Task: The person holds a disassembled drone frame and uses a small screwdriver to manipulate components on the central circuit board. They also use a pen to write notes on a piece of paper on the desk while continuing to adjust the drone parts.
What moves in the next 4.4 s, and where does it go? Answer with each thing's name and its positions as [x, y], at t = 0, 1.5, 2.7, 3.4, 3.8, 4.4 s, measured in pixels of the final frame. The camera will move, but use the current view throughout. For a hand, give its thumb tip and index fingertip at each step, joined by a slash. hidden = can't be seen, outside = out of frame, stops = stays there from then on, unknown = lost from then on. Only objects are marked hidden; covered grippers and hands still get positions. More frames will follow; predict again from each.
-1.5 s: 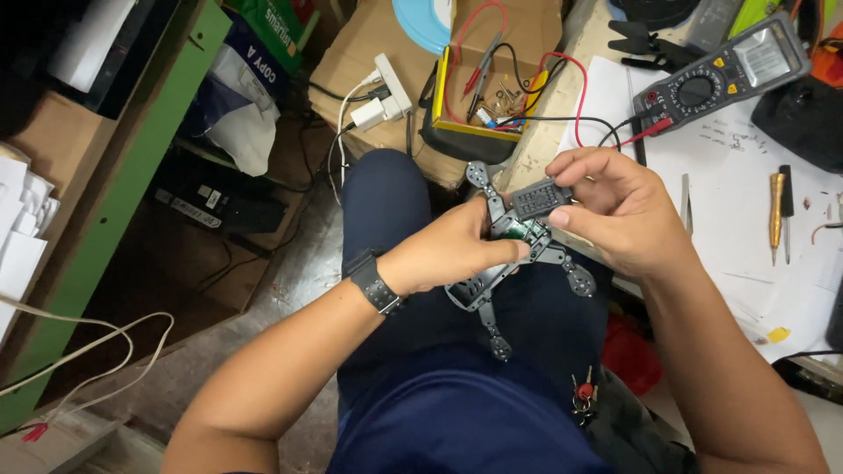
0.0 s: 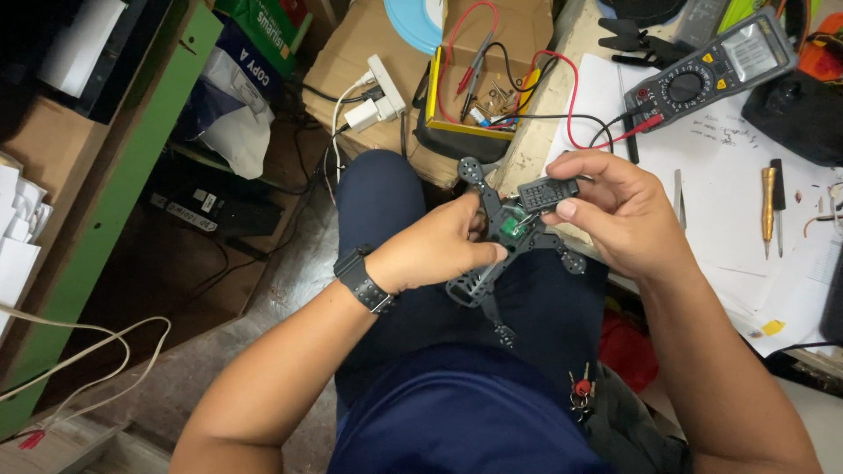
dark grey drone frame: [501, 253] [491, 265] [489, 264] [494, 216] [496, 208] [493, 204]
small black vented drone module: [547, 194] [532, 240] [537, 220] [551, 214] hidden hidden
left hand: [508, 252]/[499, 234] [501, 272]/[491, 252] [521, 277]/[508, 281] [497, 220]/[472, 175] [499, 212]/[471, 168] [498, 208]/[466, 165]
right hand: [559, 208]/[557, 174] [545, 248]/[522, 223] [543, 200]/[527, 213] [523, 230]/[526, 190] [525, 208]/[526, 201] [515, 197]/[517, 196]

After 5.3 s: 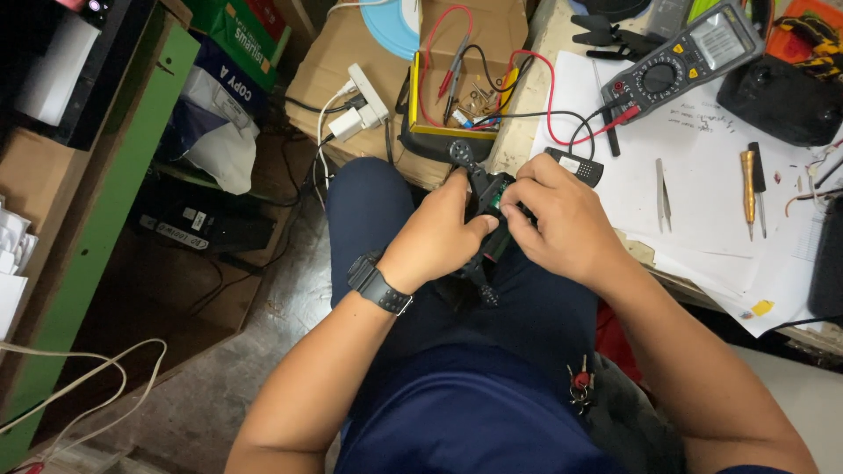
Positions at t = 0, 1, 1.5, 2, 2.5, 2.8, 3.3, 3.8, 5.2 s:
dark grey drone frame: [483, 213] [484, 253] [487, 246] [480, 178] [474, 180] [459, 164] [465, 161] [457, 158] [450, 163]
small black vented drone module: hidden [532, 211] [529, 204] [551, 164] [554, 171] [543, 172] [541, 172] [530, 187] [512, 189]
left hand: [490, 215]/[463, 173] [503, 226]/[485, 209] [484, 228]/[483, 171] [493, 243]/[505, 232] [523, 197]/[514, 186] [492, 185]/[478, 189] [506, 181]/[503, 180] [498, 174]/[489, 160] [480, 172]/[478, 164]
right hand: [506, 205]/[509, 206] [534, 236]/[524, 194] [528, 231]/[519, 189] [538, 183]/[552, 145] [537, 188]/[569, 153] [529, 185]/[560, 152] [542, 192]/[553, 156] [528, 208]/[550, 177] [514, 201]/[526, 176]

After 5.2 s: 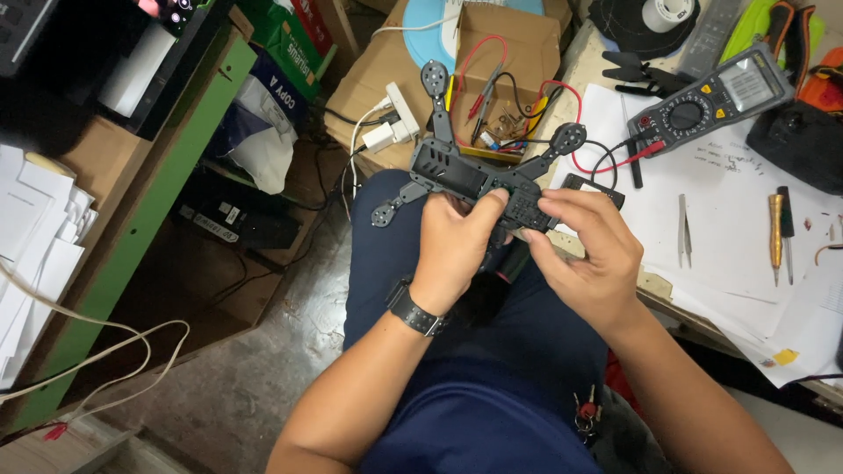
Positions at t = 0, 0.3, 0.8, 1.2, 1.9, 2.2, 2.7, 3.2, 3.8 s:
dark grey drone frame: [472, 180] [472, 178] [475, 183] [493, 180] [484, 180] [479, 181] [472, 184] [469, 192] [469, 194]
small black vented drone module: [528, 209] [528, 207] [534, 209] [549, 212] [542, 209] [542, 211] [536, 213] [537, 221] [532, 222]
left hand: [500, 193]/[499, 185] [502, 189]/[499, 177] [493, 190]/[495, 178] [522, 182]/[524, 192] [509, 188]/[502, 169] [492, 197]/[492, 186] [486, 195]/[489, 203] [508, 214]/[507, 170] [505, 213]/[505, 176]
right hand: [529, 221]/[542, 198] [529, 222]/[538, 200] [533, 223]/[538, 200] [545, 226]/[553, 203] [538, 220]/[553, 195] [537, 221]/[553, 191] [530, 225]/[546, 194] [533, 235]/[543, 201] [524, 236]/[523, 211]

